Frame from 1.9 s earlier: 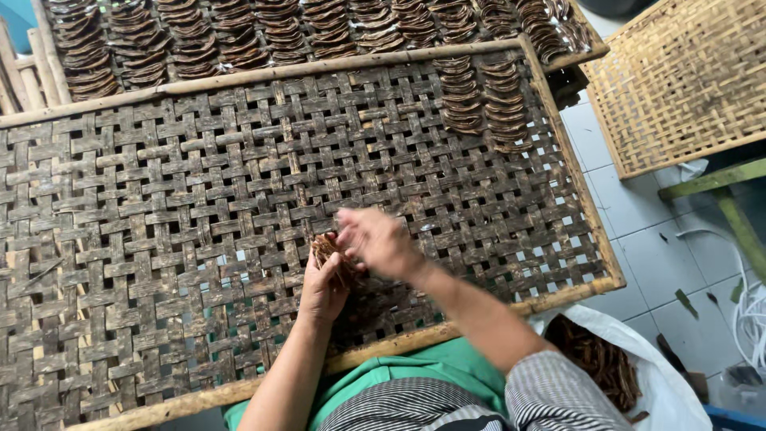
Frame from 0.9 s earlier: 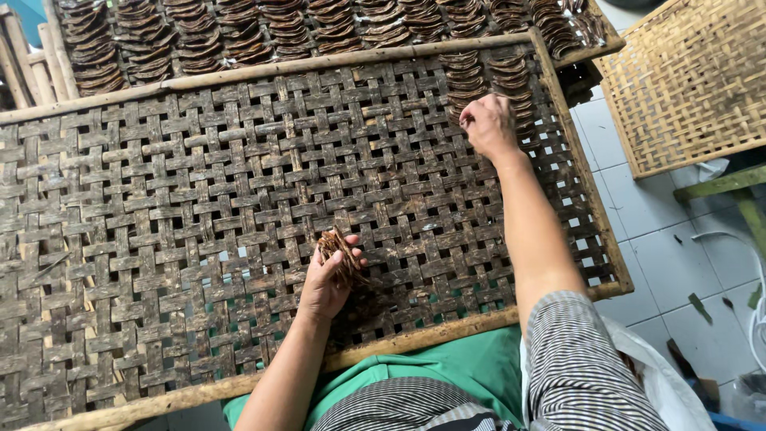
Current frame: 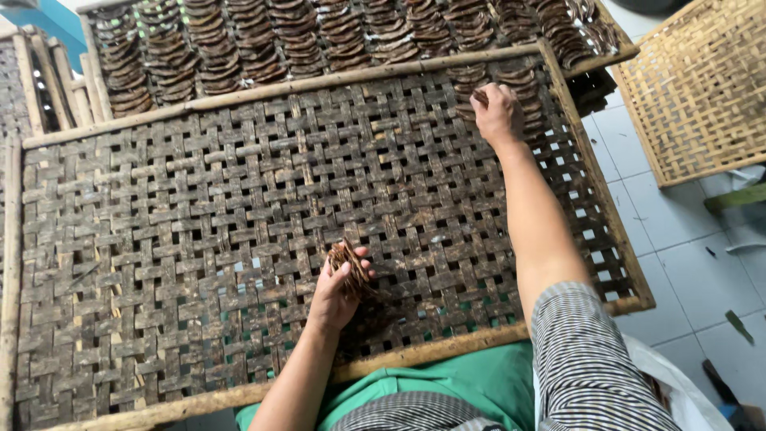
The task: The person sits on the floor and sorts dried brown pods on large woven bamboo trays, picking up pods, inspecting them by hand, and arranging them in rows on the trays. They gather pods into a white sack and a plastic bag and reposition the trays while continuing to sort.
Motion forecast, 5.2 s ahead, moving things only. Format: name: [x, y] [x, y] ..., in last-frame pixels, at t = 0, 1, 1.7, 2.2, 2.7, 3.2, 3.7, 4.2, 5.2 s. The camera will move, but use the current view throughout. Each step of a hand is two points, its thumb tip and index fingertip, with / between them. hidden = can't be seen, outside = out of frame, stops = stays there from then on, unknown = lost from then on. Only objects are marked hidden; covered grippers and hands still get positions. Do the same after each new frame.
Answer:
white sack of dried pods: [664, 393] [664, 393] [664, 393] [664, 393] [664, 393] [598, 428] [594, 424] [588, 418] [577, 414]
bunch of dried brown pods: [348, 267] [346, 254] [347, 273] [348, 285] [531, 334] hidden hidden hidden hidden
bunch of curved brown pods: [473, 96] [467, 96] [474, 130] [477, 146] [550, 360] hidden hidden hidden hidden
left hand: [345, 265]/[345, 245] [343, 250]/[345, 233] [344, 271]/[344, 251] [348, 284]/[348, 263] [518, 312]/[534, 307] outside outside outside outside
right hand: [470, 95]/[478, 87] [471, 100]/[466, 85] [479, 136]/[479, 116] [480, 149]/[475, 125] [523, 353]/[535, 314] outside outside outside outside

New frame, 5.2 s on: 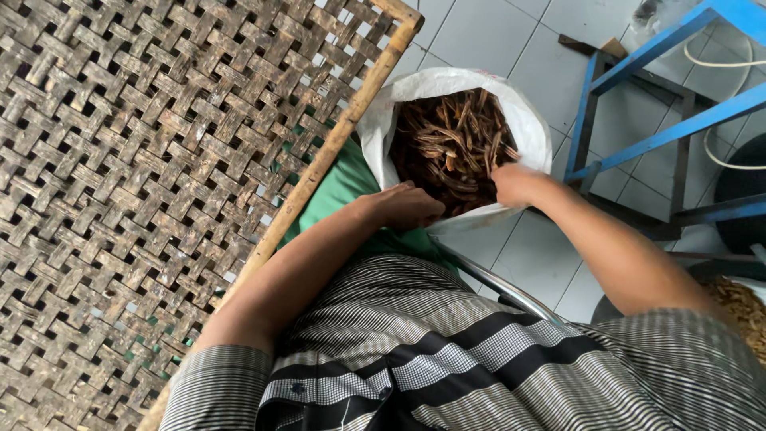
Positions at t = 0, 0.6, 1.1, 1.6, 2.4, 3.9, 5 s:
large dark woven bamboo tray: [114, 144] [114, 144] [114, 144] [114, 144] [114, 144] outside outside
white sack of dried pods: [455, 146] [461, 140] [463, 138] [471, 136] [465, 130] hidden hidden
left hand: [423, 223]/[425, 222] [433, 215]/[435, 206] [435, 221]/[435, 217] [434, 217]/[439, 210] [201, 281]/[193, 260] outside outside
right hand: [500, 192]/[499, 187] [524, 178]/[524, 178] [481, 153]/[466, 145] [512, 73]/[517, 70] [491, 64]/[493, 58] [95, 31]/[88, 70] outside/[7, 403]

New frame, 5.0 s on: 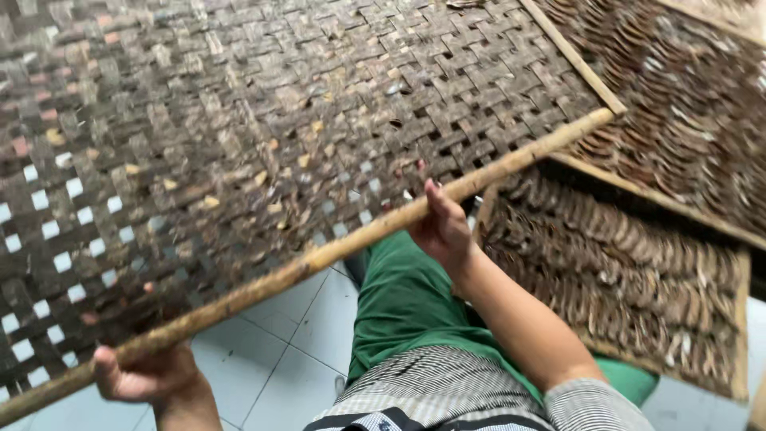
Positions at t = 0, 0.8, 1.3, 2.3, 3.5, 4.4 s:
large dark woven bamboo tray: [227, 126] [461, 191] [506, 185] stops
bunch of curved brown pods: hidden hidden hidden [736, 273] outside outside
left hand: [105, 348]/[90, 307] [327, 213]/[338, 212] outside unknown
right hand: [439, 178]/[418, 165] outside [579, 412]/[578, 417] outside [765, 270]/outside [764, 261]/outside

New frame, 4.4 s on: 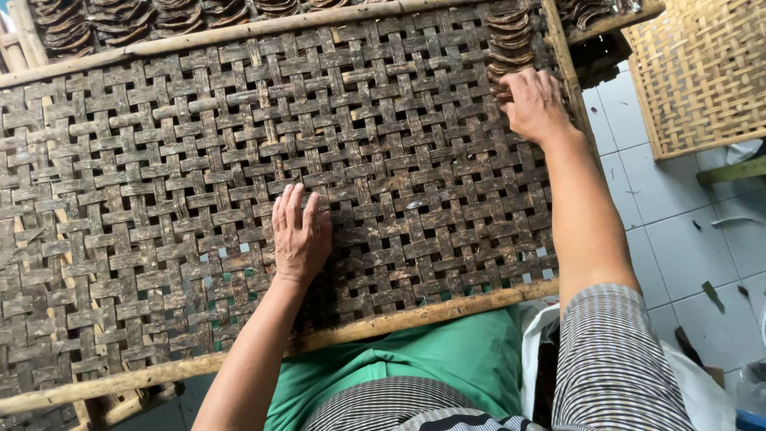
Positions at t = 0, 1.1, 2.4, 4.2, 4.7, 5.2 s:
bunch of curved brown pods: [510, 50] [509, 34] [509, 39] hidden hidden hidden
left hand: [325, 214]/[313, 192] [329, 205]/[318, 182] [333, 195]/[323, 175] [97, 344]/[46, 349] outside outside
right hand: [506, 104]/[506, 82] [508, 60]/[509, 44] [505, 12]/[499, 4] [374, 142]/[374, 135] unknown

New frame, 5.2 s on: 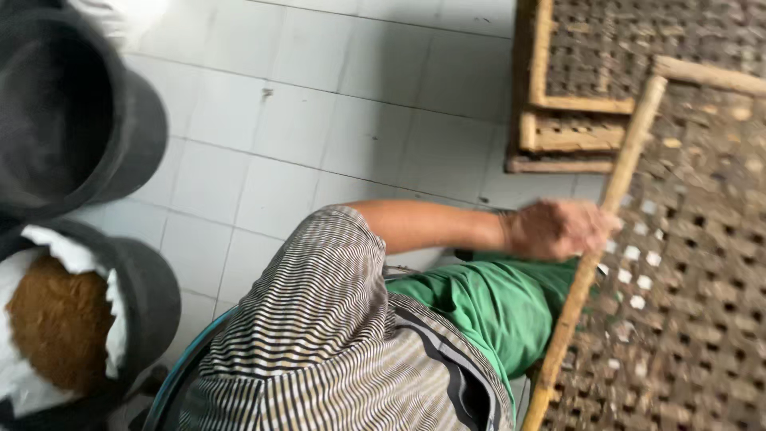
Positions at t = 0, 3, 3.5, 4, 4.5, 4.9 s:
large dark woven bamboo tray: [688, 287] [688, 287] outside outside [587, 73] [538, 65]
left hand: [601, 249]/[612, 236] [359, 3]/outside [590, 213]/[593, 221] [555, 156]/[600, 147] [470, 46]/[490, 35] [564, 140]/[576, 159]
right hand: [696, 416]/[698, 403] outside outside outside outside outside

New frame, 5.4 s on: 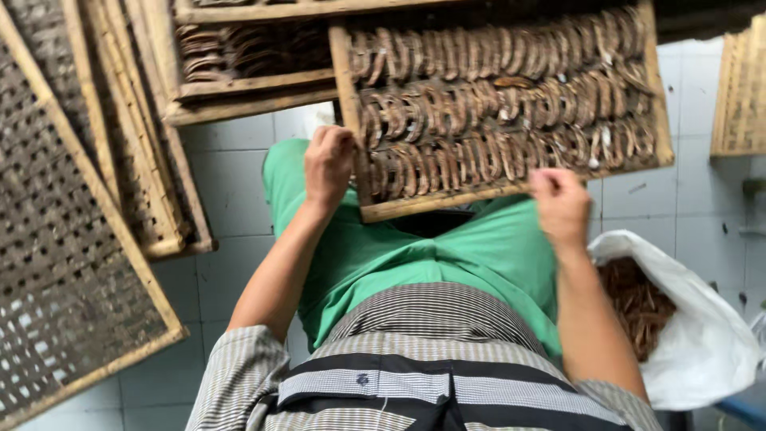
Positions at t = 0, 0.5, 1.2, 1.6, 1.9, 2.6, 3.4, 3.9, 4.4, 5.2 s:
small bamboo tray with three rows of pods: [503, 108] [503, 108] [503, 108] [503, 108] [503, 108] [503, 108] [461, 94] [447, 86] [434, 94] [427, 106]
left hand: [352, 138]/[350, 132] [453, 154]/[463, 145] [451, 104]/[474, 75] [472, 91]/[490, 72] [507, 108]/[513, 97] [500, 142]/[499, 146] [331, 137]/[327, 138] [303, 102]/[306, 122] [295, 110]/[299, 135] [278, 151]/[262, 140]
right hand: [536, 173]/[538, 175] [574, 244]/[572, 229] [465, 103]/[479, 96] [487, 85]/[492, 75] [505, 105]/[511, 96] [508, 158]/[510, 148] [658, 197]/[662, 189] [572, 161]/[566, 166] [598, 118]/[607, 126] [694, 9]/[688, 25]

